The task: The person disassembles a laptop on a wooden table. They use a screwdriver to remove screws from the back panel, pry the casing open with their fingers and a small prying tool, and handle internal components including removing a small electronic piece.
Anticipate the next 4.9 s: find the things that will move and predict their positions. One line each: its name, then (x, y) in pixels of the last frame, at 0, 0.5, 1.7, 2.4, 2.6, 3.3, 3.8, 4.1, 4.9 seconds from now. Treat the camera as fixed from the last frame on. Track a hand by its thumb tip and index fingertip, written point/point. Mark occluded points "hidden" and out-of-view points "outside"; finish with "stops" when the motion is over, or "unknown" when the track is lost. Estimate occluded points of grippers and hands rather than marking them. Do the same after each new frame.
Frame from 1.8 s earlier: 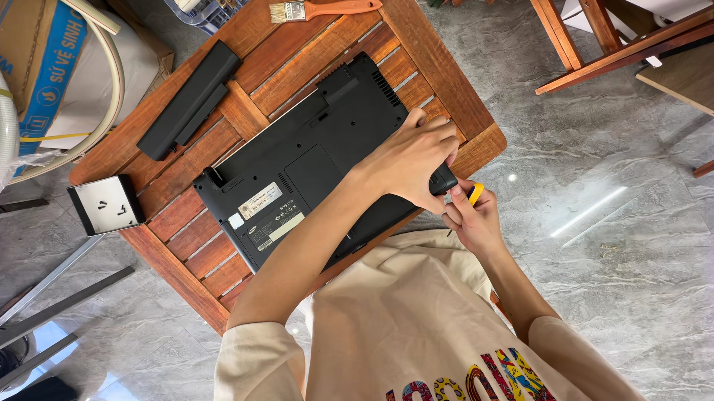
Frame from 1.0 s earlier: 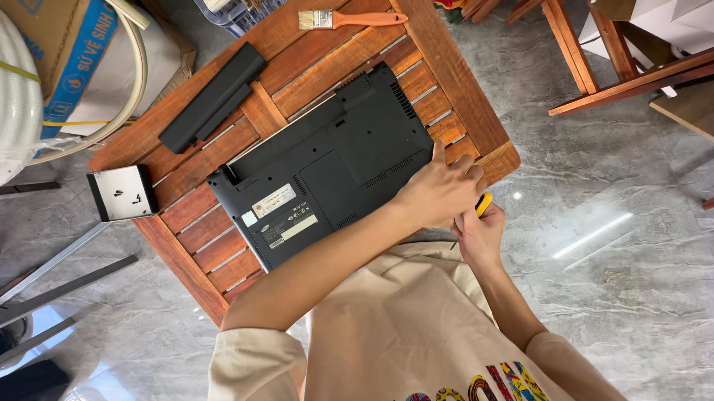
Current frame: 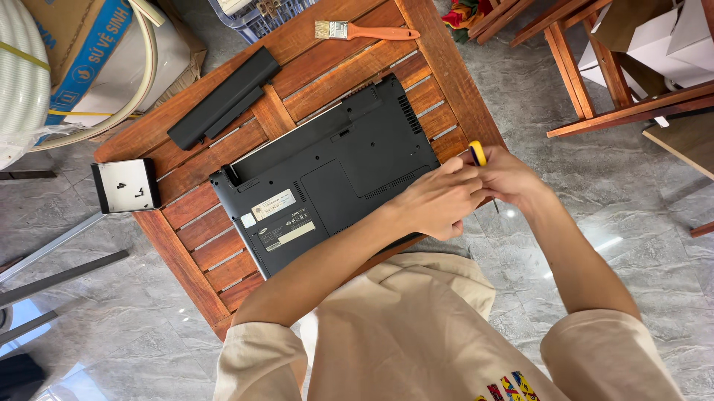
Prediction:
yellow and blue screwdriver: (480, 159) (470, 146) (483, 211) (473, 199) (471, 201) (479, 208) (513, 164) (492, 159) (489, 153)
left hand: (456, 219)/(464, 203) (455, 220)/(463, 205) (463, 192)/(458, 203) (471, 206)/(462, 191) (465, 207)/(453, 202) (413, 214)/(426, 187) (419, 210)/(425, 192) (415, 211)/(426, 192) (409, 217)/(427, 194)
right hand: (449, 171)/(448, 171) (444, 167)/(443, 164) (457, 212)/(460, 219) (448, 202)/(457, 213) (445, 207)/(455, 217) (450, 204)/(447, 193) (514, 150)/(485, 169) (480, 147)/(471, 160) (472, 150)/(469, 156)

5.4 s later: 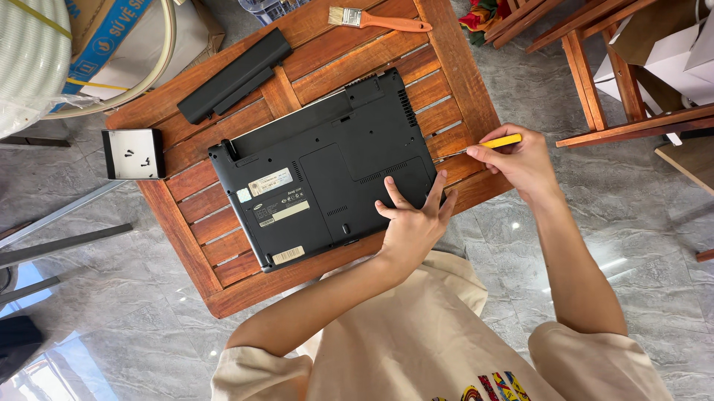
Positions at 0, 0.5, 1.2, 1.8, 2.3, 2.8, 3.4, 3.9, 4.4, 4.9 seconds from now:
black laptop: (330, 170) (329, 170) (416, 150) (353, 170) (322, 177) (322, 177) (307, 169) stops
yellow and blue screwdriver: (489, 145) (456, 156) (552, 178) (487, 262) (402, 374) hidden hidden hidden (427, 159) (422, 149)
red and yellow screwdriver: hidden hidden hidden hidden (331, 367) (420, 79) (406, 63) stops
left hand: (420, 211)/(447, 193) (418, 214)/(440, 200) (491, 215)/(509, 199) (450, 212)/(454, 209) (416, 212)/(435, 204) (418, 213)/(436, 198) (394, 211)/(421, 186) (391, 196)/(403, 178) (390, 202)/(406, 183) (398, 202)/(415, 187)
right hand: (466, 151)/(479, 145) (458, 157)/(453, 157) (542, 180)/(538, 172) unknown

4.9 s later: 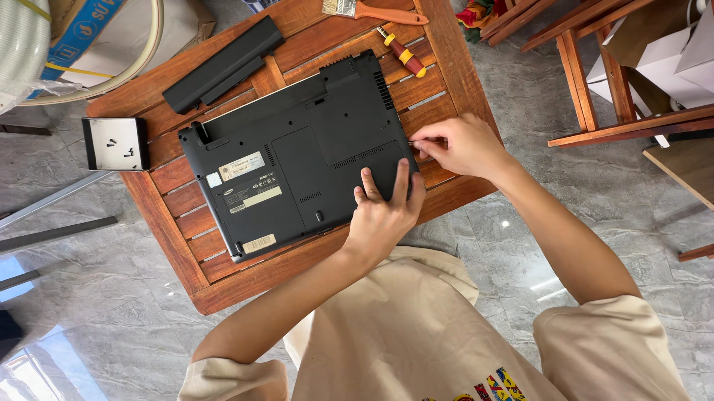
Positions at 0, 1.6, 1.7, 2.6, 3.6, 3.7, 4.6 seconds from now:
black laptop: (302, 156) (300, 158) (299, 158) (299, 160) (307, 159) (307, 160) (305, 178)
yellow and blue screwdriver: (419, 140) hidden hidden hidden (447, 205) (445, 206) (435, 235)
left hand: (393, 193)/(412, 178) (402, 195)/(418, 185) (398, 198)/(419, 186) (398, 199)/(420, 185) (393, 201)/(410, 187) (393, 202)/(409, 189) (317, 265)/(299, 257)

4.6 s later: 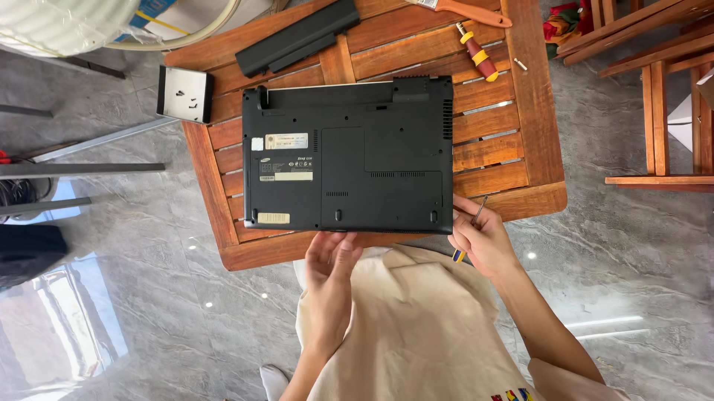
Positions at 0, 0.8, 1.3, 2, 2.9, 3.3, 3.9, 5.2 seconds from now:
black laptop: (348, 156) (340, 159) (341, 155) (344, 159) (365, 152) (371, 150) stops
yellow and blue screwdriver: (466, 239) (465, 239) (465, 239) (466, 236) (477, 182) hidden hidden hidden
left hand: (344, 242)/(327, 232) (383, 246)/(379, 234) (393, 249)/(390, 235) (390, 246)/(393, 228) (393, 238)/(402, 235) (391, 238)/(400, 234) (397, 241)/(401, 235) (430, 236)/(460, 194)
right hand: (450, 222)/(434, 195) (447, 219)/(440, 193) (447, 216)/(440, 192) (448, 217)/(439, 192) (484, 189)/(470, 179) (477, 192)/(456, 179) (463, 188)/(464, 196) (458, 193)/(464, 204)

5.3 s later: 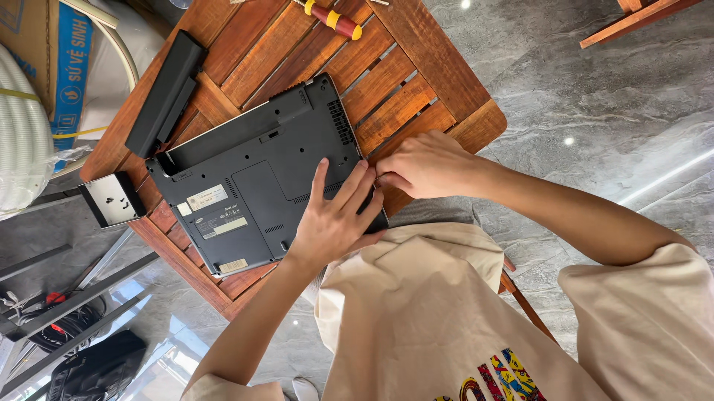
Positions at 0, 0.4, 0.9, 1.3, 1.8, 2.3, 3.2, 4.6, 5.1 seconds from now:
yellow and blue screwdriver: hidden (374, 173) (374, 175) (375, 166) (449, 136) (366, 167) (349, 131) (344, 129) (332, 104)
left hand: (389, 225)/(382, 195) (385, 220)/(379, 216) (385, 205)/(377, 214) (382, 205)/(378, 212) (387, 210)/(381, 212) (382, 216)/(375, 211) (379, 221)/(371, 218) (380, 226)/(372, 221) (377, 225)/(369, 224)
right hand: (383, 176)/(394, 179) (380, 171)/(401, 178) (382, 171)/(402, 178) (386, 162)/(410, 171) (376, 165)/(399, 176) (361, 158)/(393, 169) (356, 126)/(394, 136) (347, 123)/(376, 130) (342, 104)/(348, 110)

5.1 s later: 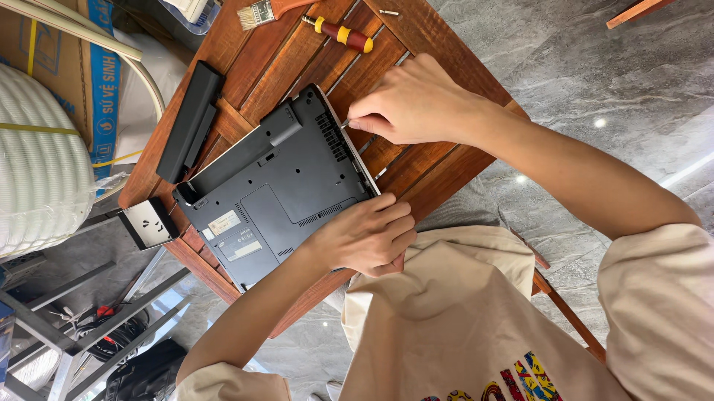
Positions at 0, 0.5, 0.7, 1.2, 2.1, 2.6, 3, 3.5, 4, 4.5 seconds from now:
black laptop: (286, 194) (286, 193) (288, 194) (287, 200) (293, 199) (297, 205) (296, 208) (293, 206) stops
yellow and blue screwdriver: (347, 123) (343, 127) (347, 127) (360, 105) (340, 105) (421, 49) (434, 65) (381, 91) (369, 82) (397, 91)
left hand: (399, 241)/(391, 240) (400, 242)/(391, 240) (402, 244)/(393, 241) (404, 250)/(394, 248) (400, 254)/(388, 258) (411, 256)/(401, 251) (414, 246)/(406, 243) (380, 174)/(337, 139) (359, 138)/(310, 115) (338, 138)/(294, 123)
right hand: (357, 123)/(363, 126) (345, 124)/(366, 132) (345, 126)/(359, 140) (365, 106)/(382, 112) (349, 105)/(357, 110) (369, 103)/(387, 118) (362, 120)/(378, 124) (385, 104)/(389, 96) (381, 87)/(368, 78) (355, 142)/(356, 128)

